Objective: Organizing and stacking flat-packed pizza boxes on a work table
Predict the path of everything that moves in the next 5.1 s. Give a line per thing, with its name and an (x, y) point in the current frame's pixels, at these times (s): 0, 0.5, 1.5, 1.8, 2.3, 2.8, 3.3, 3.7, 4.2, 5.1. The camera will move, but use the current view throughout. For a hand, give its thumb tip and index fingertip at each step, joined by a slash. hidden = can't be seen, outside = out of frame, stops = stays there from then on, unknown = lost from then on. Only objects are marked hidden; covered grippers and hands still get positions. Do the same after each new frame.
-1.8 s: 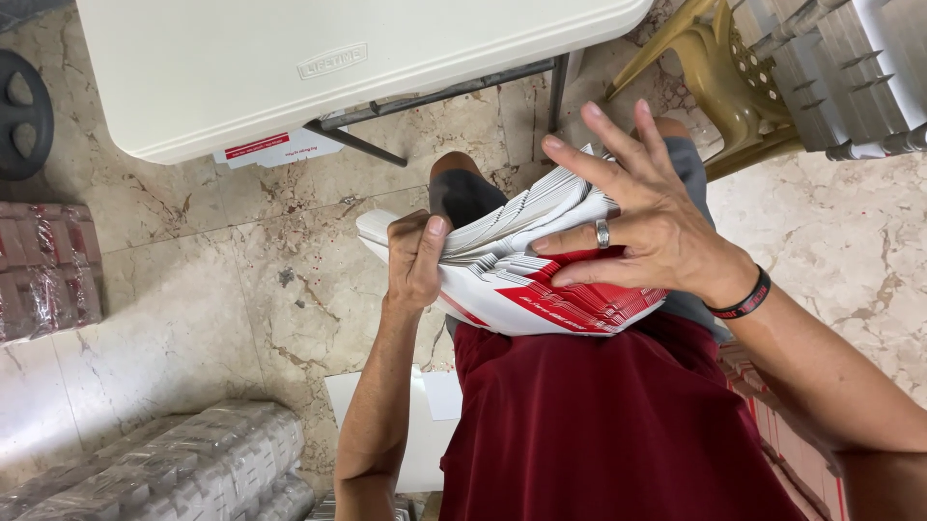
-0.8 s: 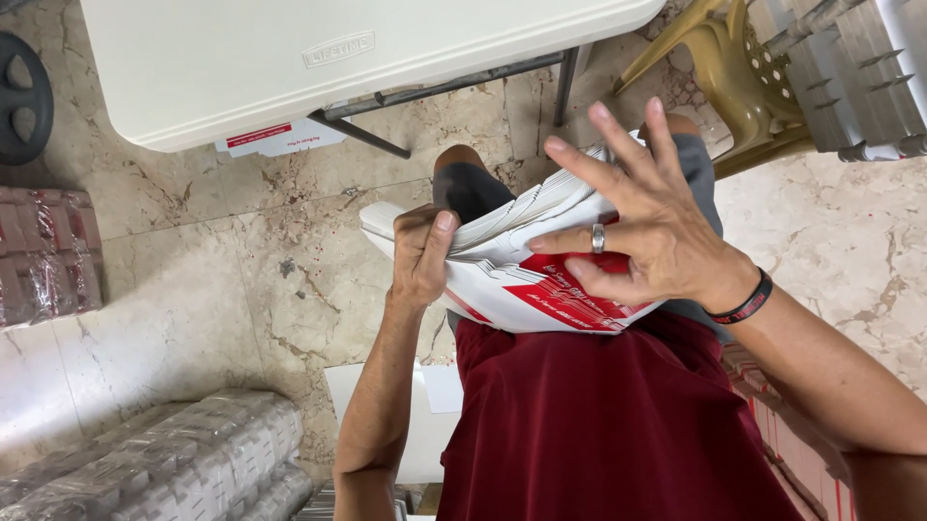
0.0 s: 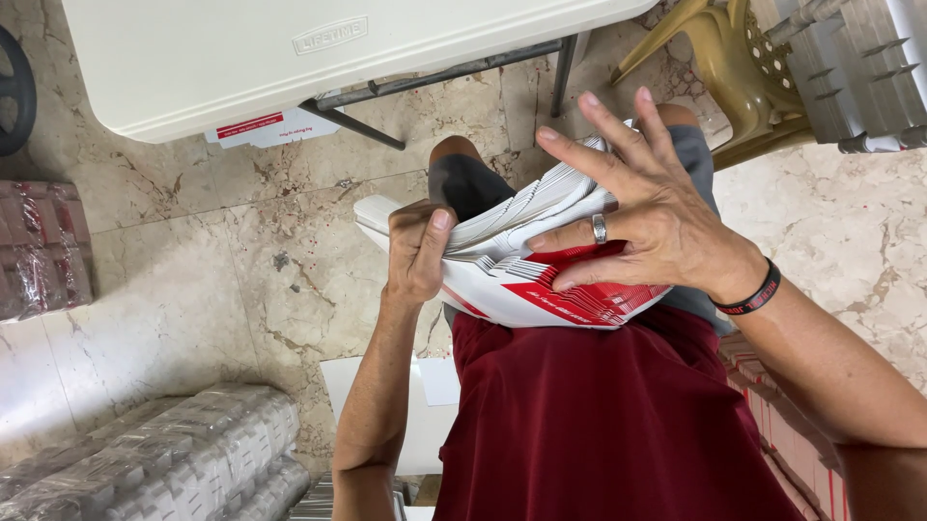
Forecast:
bundle of flat white-and-red pizza boxes: (516, 260) (517, 260) (504, 259) (506, 259) (507, 235) (498, 226) (500, 230) (498, 249) (507, 252) outside
single flat white-and-red pizza box: hidden hidden hidden (482, 261) (509, 276) outside outside outside outside outside
left hand: (443, 211)/(437, 250) (443, 212)/(438, 249) (472, 171)/(471, 217) (483, 197)/(493, 168) (489, 196)/(497, 159) (506, 210)/(504, 154) (510, 213)/(505, 162) (508, 215)/(503, 159) (502, 240)/(501, 183) outside
right hand: (544, 284)/(526, 245) (545, 269)/(531, 245) (573, 253)/(546, 250) (533, 313)/(542, 238) (561, 289)/(552, 267) outside outside outside (624, 195)/(669, 157) outside

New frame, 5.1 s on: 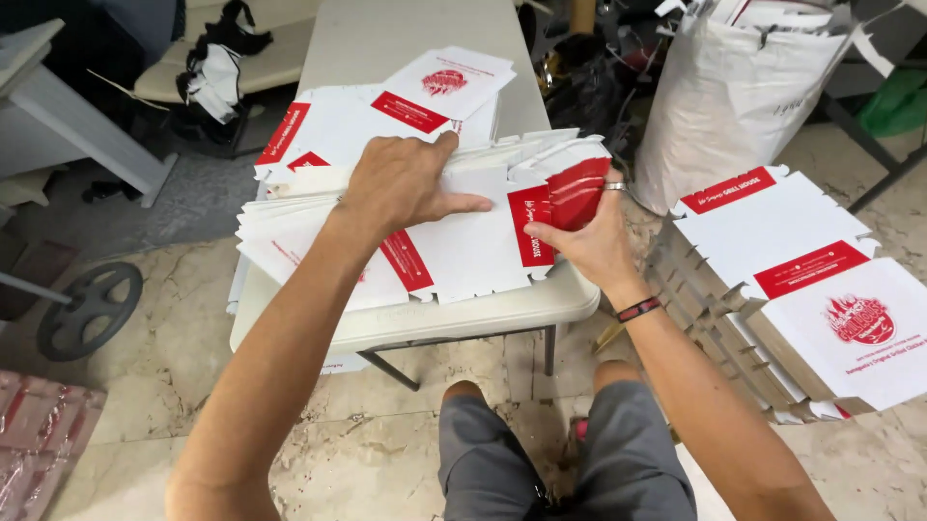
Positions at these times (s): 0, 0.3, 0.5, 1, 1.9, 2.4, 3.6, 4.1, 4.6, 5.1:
bundle of flat white-and-red pizza boxes: (442, 232) (440, 248) (436, 253) (451, 231) (458, 230) (453, 227) (823, 270) (794, 286) (782, 265) (782, 265)
single flat white-and-red pizza box: (394, 119) (394, 119) (394, 119) (394, 119) (394, 119) (394, 119) (394, 119) (394, 119) (394, 119) (427, 147)
left hand: (488, 219)/(449, 165) (366, 237)/(294, 154) (301, 270)/(264, 242) (337, 250)/(297, 216) (347, 286)/(320, 259) (344, 279)/(315, 254) (725, 199)/(724, 188) (692, 223)/(691, 213) (696, 194)/(692, 146) (392, 226)/(377, 176)
right hand: (528, 233)/(588, 175) (531, 251)/(567, 204) (537, 242)/(568, 192) (565, 211)/(575, 186) (574, 205)/(579, 193) (588, 203)/(581, 198) outside outside outside (527, 138)/(539, 124)

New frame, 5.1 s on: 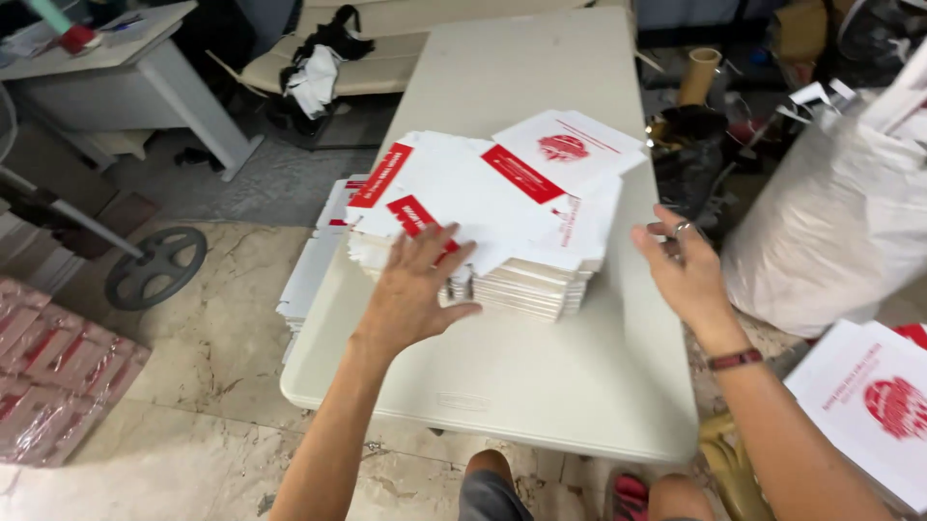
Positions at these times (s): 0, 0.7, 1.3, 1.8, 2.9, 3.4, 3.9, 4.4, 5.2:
single flat white-and-red pizza box: (507, 188) (489, 179) hidden hidden hidden hidden hidden hidden hidden
bundle of flat white-and-red pizza boxes: hidden (479, 204) (486, 190) (488, 189) (488, 273) (598, 355) (570, 395) (513, 331) (574, 401)
left hand: (473, 303)/(469, 249) (359, 183)/(371, 170) (411, 185)/(376, 167) (413, 182)/(380, 161) (392, 311)/(403, 298) (467, 495)/(474, 475) (449, 360)/(443, 297) (407, 352)/(391, 303) (455, 451)/(449, 422)
right hand: (643, 239)/(658, 222) (592, 230)/(621, 216) (585, 231)/(627, 223) (589, 235)/(618, 225) (613, 406)/(592, 362) (725, 428)/(712, 407) (698, 413)/(690, 392) (633, 340)/(672, 362) (715, 357)/(735, 394)

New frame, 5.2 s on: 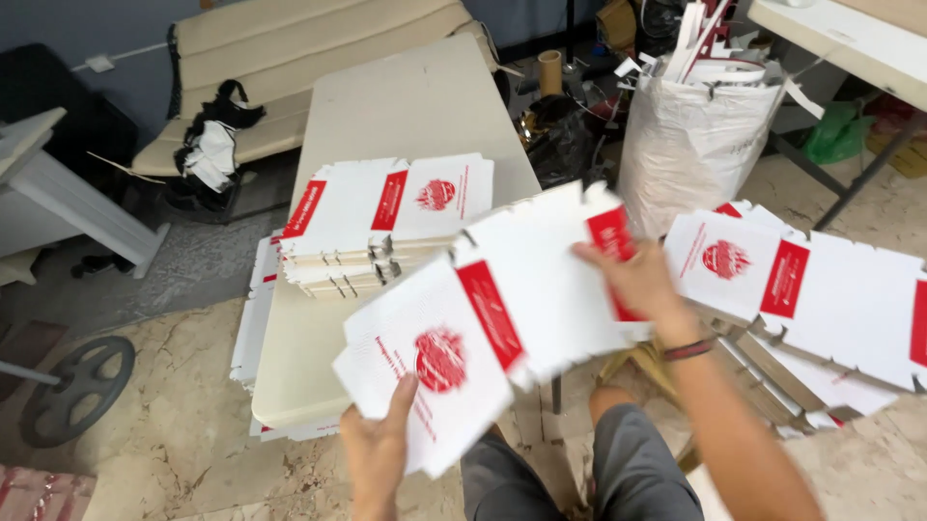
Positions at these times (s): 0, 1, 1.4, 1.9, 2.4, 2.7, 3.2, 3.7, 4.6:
bundle of flat white-and-red pizza boxes: (495, 316) (563, 518) (588, 520) outside outside (592, 520) (593, 508) stops
left hand: (415, 380)/(407, 368) outside/(453, 512) (472, 453)/(477, 441) (484, 441)/(501, 459) (478, 445)/(495, 487) stops
right hand: (578, 249)/(601, 271) (555, 438)/(594, 428) (528, 461)/(546, 450) (651, 443)/(625, 429) (629, 500)/(621, 499) (628, 488)/(607, 469) (630, 507)/(608, 462) (628, 498)/(607, 460) (620, 511)/(600, 467)

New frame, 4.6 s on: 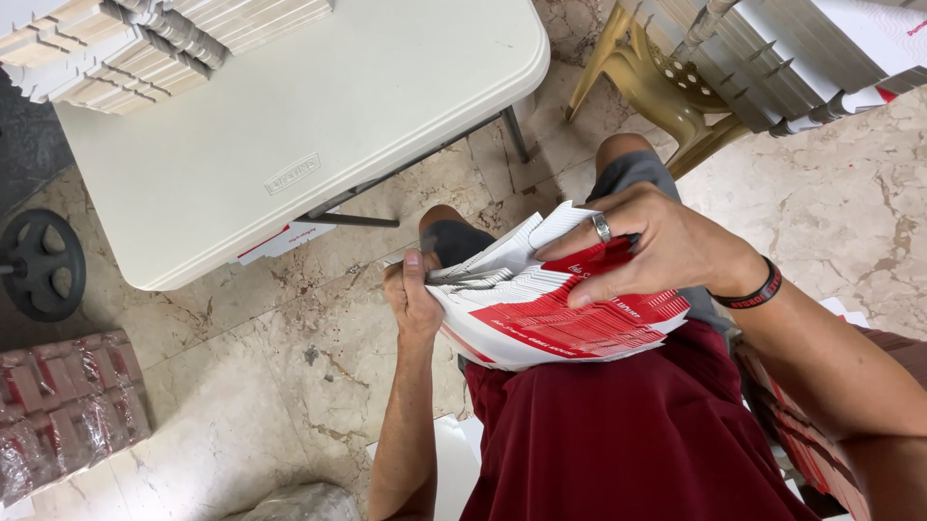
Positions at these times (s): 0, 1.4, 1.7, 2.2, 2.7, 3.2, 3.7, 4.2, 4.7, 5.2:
bundle of flat white-and-red pizza boxes: (542, 297) (537, 293) (538, 293) (537, 293) (529, 296) (529, 294) (525, 297) (519, 298) (517, 300) (511, 301)
left hand: (406, 249)/(437, 289) (414, 255)/(445, 278) (414, 254)/(446, 274) (415, 255)/(447, 273) (418, 252)/(446, 273) (420, 253)/(448, 274) (418, 254)/(444, 278) (420, 256)/(432, 293) stops
right hand: (572, 306)/(544, 260) (561, 303)/(530, 248) (562, 302)/(533, 250) (559, 281)/(532, 239) (551, 323)/(519, 253) (551, 308)/(523, 254) (532, 269)/(494, 265) (531, 325)/(509, 274) (522, 276)/(502, 264) (515, 331)/(492, 279)

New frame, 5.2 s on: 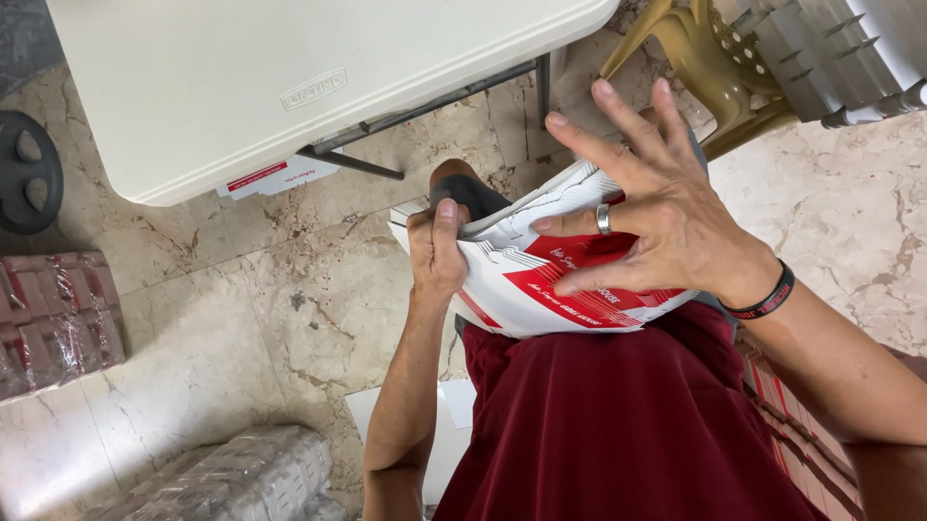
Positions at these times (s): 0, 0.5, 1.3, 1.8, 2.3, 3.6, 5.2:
bundle of flat white-and-red pizza boxes: (542, 260) (535, 262) (527, 256) (524, 245) (444, 213) outside outside
left hand: (447, 202)/(447, 245) (445, 213)/(444, 252) (494, 152)/(488, 173) (387, 237)/(438, 234) (298, 266)/(241, 251) outside outside
right hand: (546, 291)/(531, 232) (545, 284)/(536, 239) (586, 233)/(645, 120) (590, 207)/(630, 158) (631, 164)/(675, 201) outside outside

